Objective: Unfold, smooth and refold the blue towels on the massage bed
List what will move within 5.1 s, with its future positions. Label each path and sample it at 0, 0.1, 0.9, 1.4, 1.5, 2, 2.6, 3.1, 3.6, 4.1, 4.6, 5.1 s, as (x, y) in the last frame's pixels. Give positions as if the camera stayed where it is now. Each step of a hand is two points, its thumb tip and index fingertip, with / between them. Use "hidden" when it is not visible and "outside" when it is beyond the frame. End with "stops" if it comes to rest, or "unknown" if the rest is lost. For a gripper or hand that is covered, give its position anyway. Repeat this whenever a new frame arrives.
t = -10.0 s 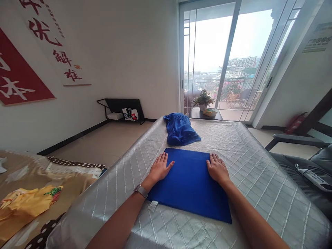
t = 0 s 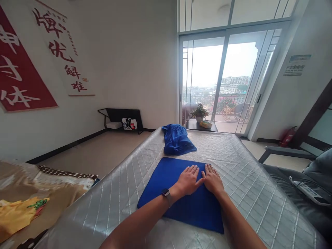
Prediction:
left hand: (204, 177)/(200, 167) (211, 178)/(208, 168) (177, 163)/(172, 158) (173, 163)/(167, 157) (173, 163)/(167, 157) (174, 163)/(173, 158) (209, 182)/(207, 171) (203, 178)/(199, 169) (167, 169)/(161, 163) (167, 169)/(161, 163) (166, 169)/(160, 163) (215, 197)/(212, 180)
right hand: (204, 173)/(206, 166) (204, 175)/(205, 166) (204, 172)/(206, 165) (206, 172)/(206, 165) (205, 173)/(206, 166) (202, 177)/(206, 169) (204, 179)/(204, 170) (203, 178)/(205, 169) (202, 177)/(206, 169) (201, 180)/(204, 171) (203, 185)/(207, 175) (205, 189)/(204, 177)

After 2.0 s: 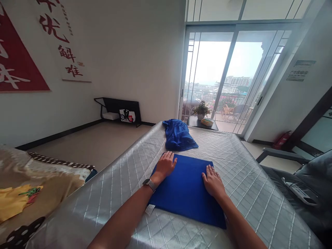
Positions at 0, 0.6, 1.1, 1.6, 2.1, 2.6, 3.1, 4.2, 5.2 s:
left hand: (177, 159)/(175, 154) (212, 180)/(210, 168) (205, 175)/(200, 166) (169, 164)/(163, 158) (168, 164)/(162, 158) (168, 164)/(162, 158) (218, 194)/(214, 178) (169, 177)/(163, 166) (199, 212)/(197, 188)
right hand: (203, 174)/(207, 167) (205, 176)/(205, 167) (204, 175)/(207, 167) (203, 174)/(207, 166) (203, 177)/(206, 168) (204, 181)/(208, 172) (206, 186)/(206, 174) (206, 186)/(208, 175) (206, 198)/(208, 185)

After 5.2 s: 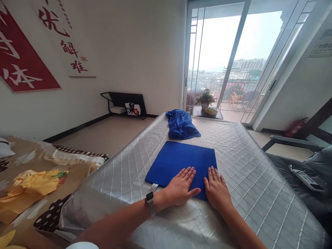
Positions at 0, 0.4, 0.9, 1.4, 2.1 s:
left hand: (198, 191)/(197, 172) (164, 179)/(161, 164) (165, 181)/(161, 164) (159, 174)/(163, 165) (185, 217)/(189, 175)
right hand: (206, 180)/(208, 169) (206, 180)/(209, 169) (209, 207)/(211, 192) (209, 209)/(211, 197) (210, 207)/(210, 196)

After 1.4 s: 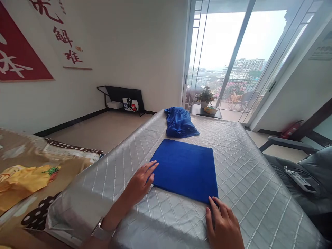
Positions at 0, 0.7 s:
left hand: (155, 174)/(160, 164) (181, 221)/(187, 177)

